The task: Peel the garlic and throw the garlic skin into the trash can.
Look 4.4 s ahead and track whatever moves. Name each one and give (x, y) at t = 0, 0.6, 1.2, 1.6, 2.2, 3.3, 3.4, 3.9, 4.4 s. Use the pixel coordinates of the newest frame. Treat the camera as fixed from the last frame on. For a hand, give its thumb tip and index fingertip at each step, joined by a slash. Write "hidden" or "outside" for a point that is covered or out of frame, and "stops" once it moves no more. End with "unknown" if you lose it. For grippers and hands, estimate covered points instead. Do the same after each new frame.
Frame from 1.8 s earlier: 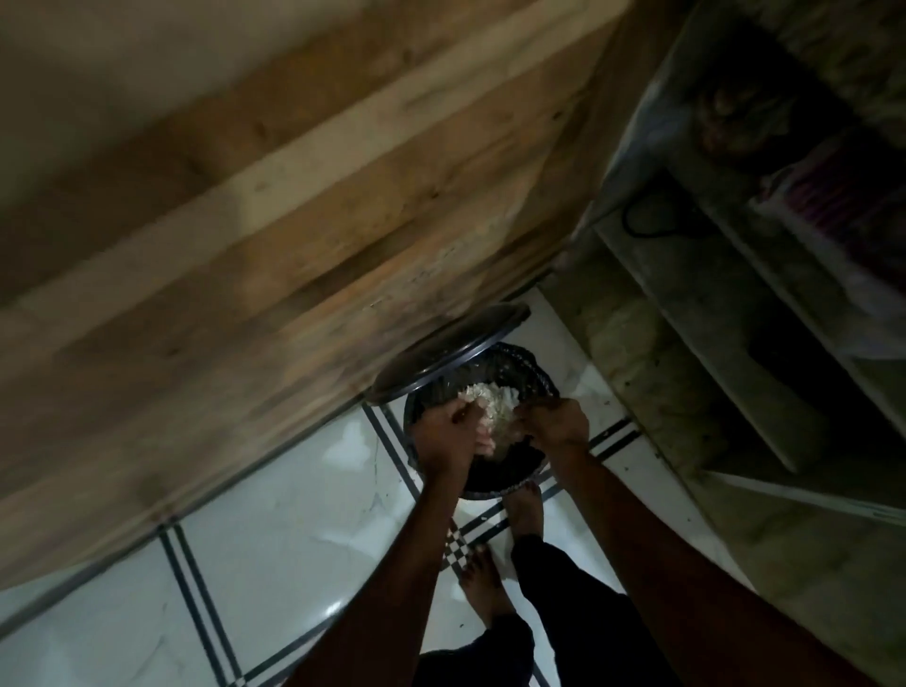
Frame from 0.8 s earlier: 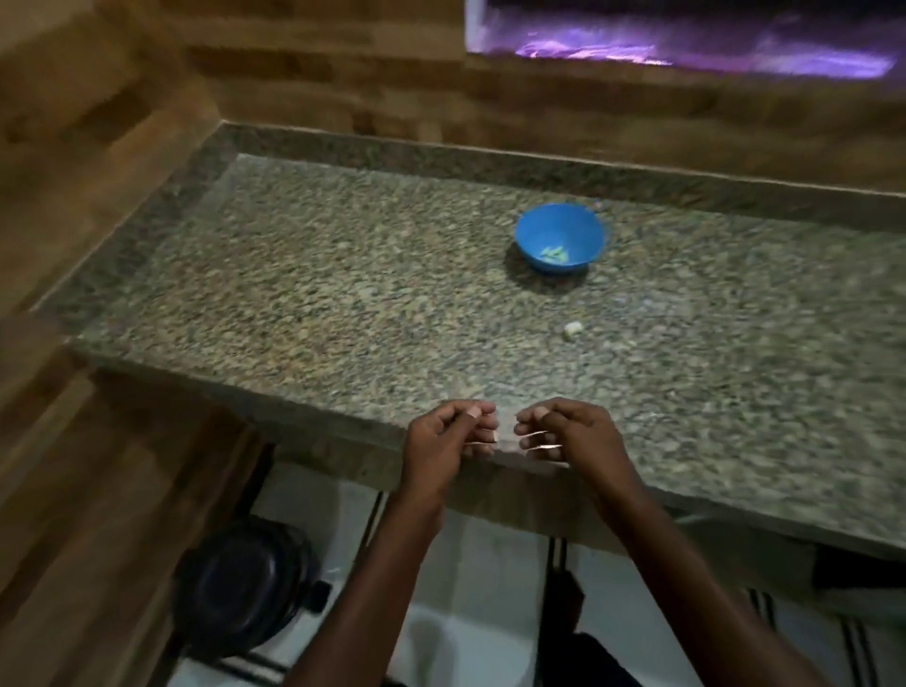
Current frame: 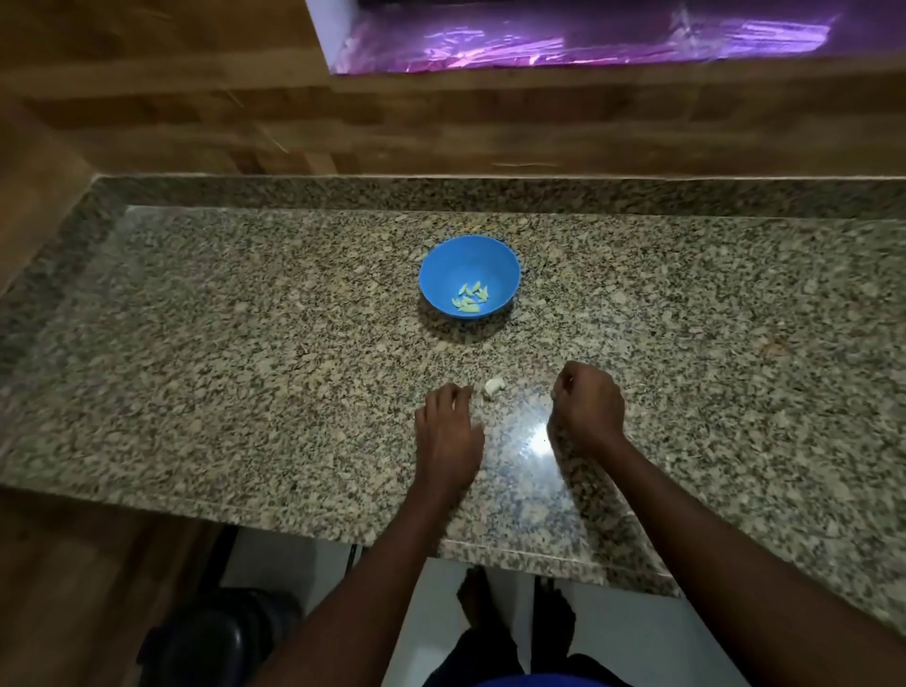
partial garlic bulb: (494, 385) (494, 385) (494, 385) (494, 385) (513, 403) stops
garlic clove: (565, 381) (469, 281) (465, 290) hidden hidden hidden hidden hidden hidden
left hand: (479, 429)/(467, 394) (480, 426)/(468, 385) (484, 438)/(468, 386) (474, 415)/(464, 390) (517, 414)/(512, 397) (524, 419)/(512, 403) (523, 419)/(513, 403) (519, 413)/(516, 395) (512, 415)/(517, 399)
right hand: (566, 391)/(560, 396) (466, 279)/(474, 280) (476, 287)/(477, 296) (489, 273)/(491, 283) (550, 425)/(532, 429) (524, 408)/(525, 412) (528, 413)/(527, 415) (530, 409)/(526, 411) (534, 422)/(527, 419)

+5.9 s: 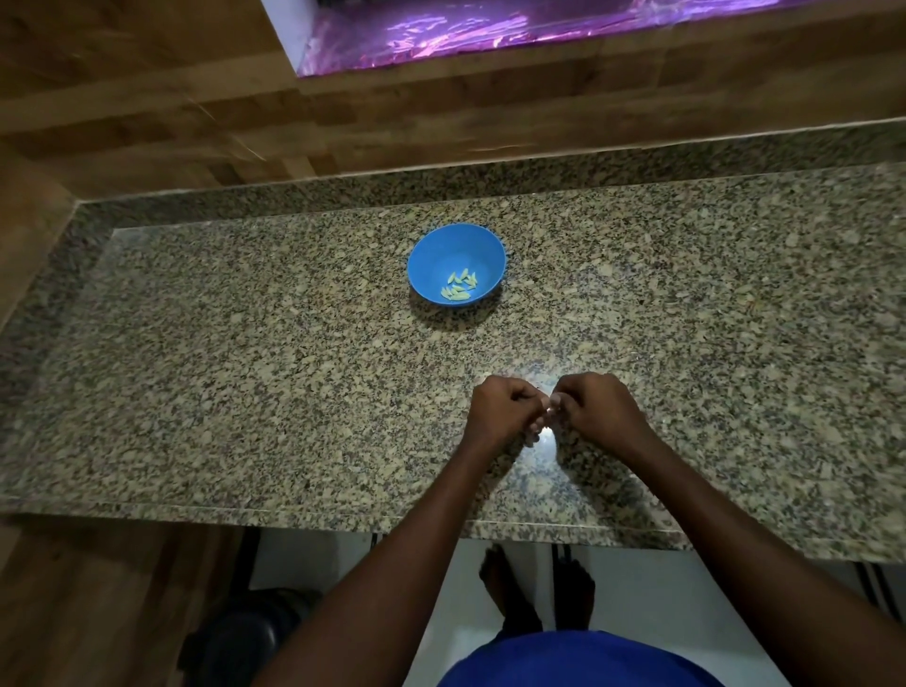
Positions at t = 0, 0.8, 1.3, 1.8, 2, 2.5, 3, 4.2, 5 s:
partial garlic bulb: (545, 405) (549, 396) (487, 381) stops
left hand: (547, 400)/(542, 409) (552, 394)/(546, 407) (551, 409)/(554, 406) (530, 415)/(533, 400) (526, 416)/(528, 398) (531, 428)/(522, 392) (529, 420)/(525, 395) (553, 398)/(556, 403) (558, 395)/(559, 397)
right hand: (553, 396)/(555, 407) (577, 403)/(564, 399) (579, 404)/(581, 404) (575, 393)/(587, 401) (571, 401)/(577, 403) (572, 404)/(581, 407) (561, 399)/(565, 402) (568, 397)/(581, 409) (571, 395)/(583, 415)

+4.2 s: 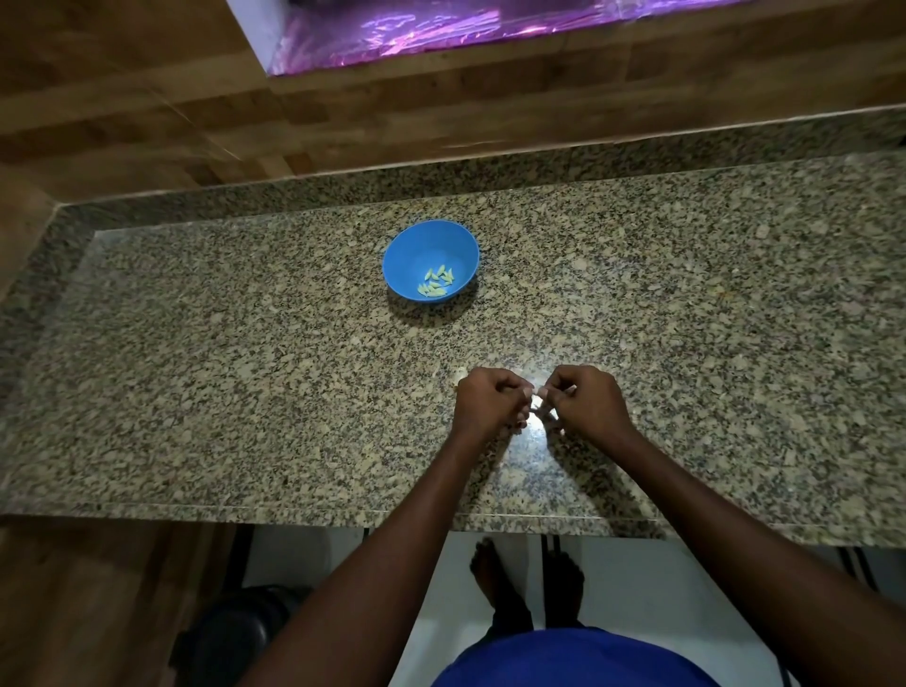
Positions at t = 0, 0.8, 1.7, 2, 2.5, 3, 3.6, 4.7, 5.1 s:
right hand: (538, 390)/(551, 401) (541, 388)/(551, 407) (546, 418)/(550, 414) (543, 387)/(551, 407) (556, 405)/(560, 412) (547, 387)/(541, 405) (542, 386)/(535, 411) (542, 388)/(541, 395) (535, 381)/(538, 402)

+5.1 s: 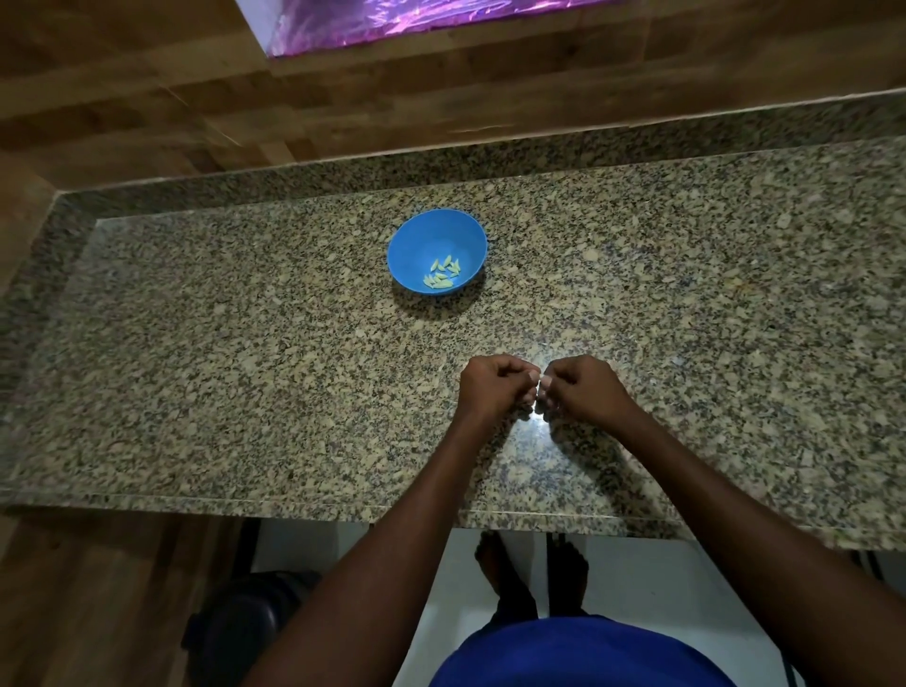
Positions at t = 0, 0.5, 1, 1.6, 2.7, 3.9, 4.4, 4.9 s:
garlic clove: (541, 377) (543, 376) (538, 380) (546, 378) (514, 334) hidden hidden hidden
garlic skin scraps: hidden hidden hidden hidden (561, 377) hidden hidden (529, 394)
left hand: (534, 378)/(535, 378) (537, 379)/(538, 375) (528, 383)/(530, 380) (539, 375)/(545, 376) (510, 337)/(516, 333) (535, 418)/(545, 417) (545, 441)/(551, 443) (529, 396)/(528, 391)
right hand: (544, 378)/(547, 400) (557, 379)/(556, 392) (550, 383)/(554, 402) (549, 385)/(555, 393) (577, 380)/(559, 377) (593, 413)/(590, 419) (593, 418)/(589, 421) (582, 361)/(569, 355)

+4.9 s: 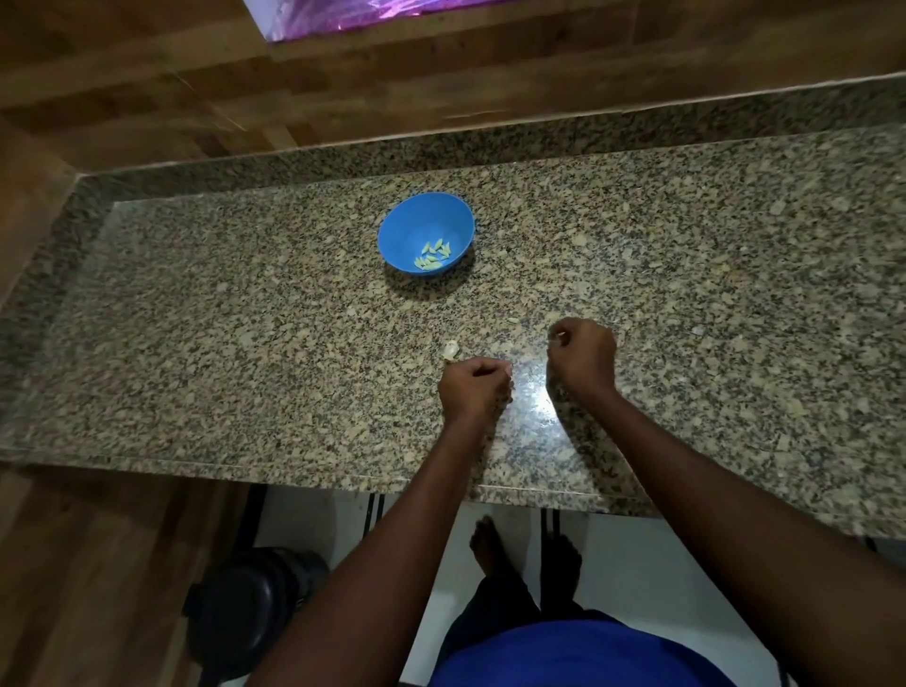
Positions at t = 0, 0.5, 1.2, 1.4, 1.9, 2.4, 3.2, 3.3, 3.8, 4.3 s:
garlic skin scraps: (508, 373) (464, 395) outside outside outside (194, 644) (195, 614) hidden hidden hidden
left hand: (507, 373)/(506, 369) (463, 400)/(463, 392) outside outside outside (201, 649)/(201, 641) (198, 616)/(195, 613) (161, 626)/(158, 637) outside (348, 466)/(362, 466)
right hand: (562, 342)/(551, 336) (518, 392)/(516, 392) (62, 657)/(41, 665) outside outside (197, 638)/(197, 632) (205, 594)/(214, 606) (172, 603)/(185, 610) (31, 624)/(48, 623) (378, 460)/(389, 473)

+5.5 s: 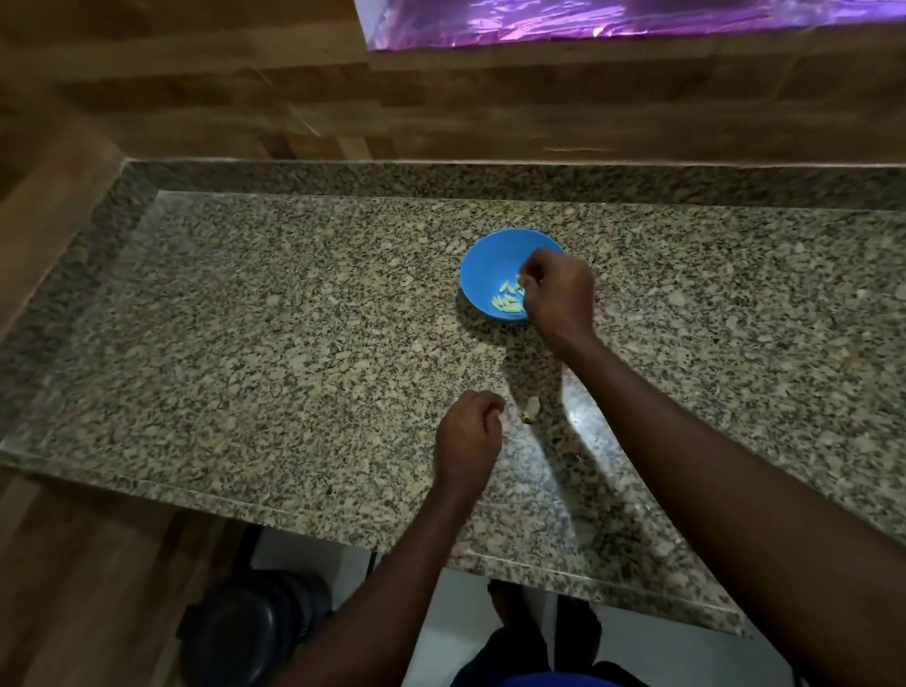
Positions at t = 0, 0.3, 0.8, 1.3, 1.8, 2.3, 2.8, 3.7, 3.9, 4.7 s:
partial garlic bulb: (531, 408) (531, 404) (559, 410) (585, 407) (595, 394) (592, 399) (558, 406) (564, 411) stops
garlic clove: (521, 280) (498, 272) hidden hidden hidden hidden hidden hidden hidden hidden
left hand: (490, 410)/(499, 402) (527, 407)/(523, 398) (553, 419)/(558, 404) (583, 418)/(583, 398) (593, 405)/(593, 390) (587, 412)/(587, 398) (548, 401)/(545, 385) (550, 457)/(525, 403) (548, 457)/(519, 400) (551, 459)/(528, 407)
right hand: (527, 278)/(526, 278) (532, 288)/(523, 281) (564, 425)/(563, 427) (598, 413)/(588, 416) (608, 407)/(600, 406) (603, 419)/(603, 417) (623, 425)/(621, 425) (602, 448)/(607, 450) (619, 472)/(621, 472) (630, 430)/(627, 430)

